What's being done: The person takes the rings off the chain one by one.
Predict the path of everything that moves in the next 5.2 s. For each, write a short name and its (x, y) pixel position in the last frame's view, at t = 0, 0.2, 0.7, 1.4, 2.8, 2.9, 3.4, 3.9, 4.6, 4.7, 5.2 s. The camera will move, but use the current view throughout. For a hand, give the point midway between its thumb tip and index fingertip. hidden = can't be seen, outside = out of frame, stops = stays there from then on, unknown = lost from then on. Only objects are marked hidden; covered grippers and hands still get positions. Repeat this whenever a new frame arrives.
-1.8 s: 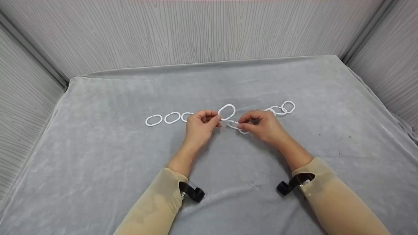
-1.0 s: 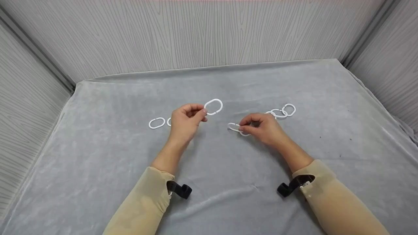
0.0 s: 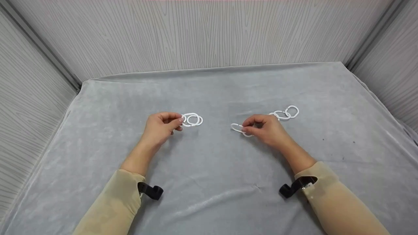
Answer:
white plastic oval ring: (190, 119) (189, 123) (187, 127) (187, 132) stops
left hand: (181, 116) (179, 119) (177, 123) (177, 127) (191, 119) (197, 118) (221, 120) (227, 123) (229, 125) stops

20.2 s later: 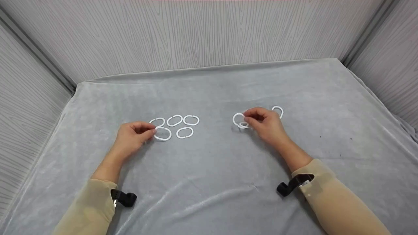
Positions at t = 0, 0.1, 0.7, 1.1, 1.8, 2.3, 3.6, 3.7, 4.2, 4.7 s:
left hand: (153, 127) (153, 127) (152, 127) (162, 120) (212, 113) (224, 116) (228, 123) (228, 123) (227, 122) (222, 117)

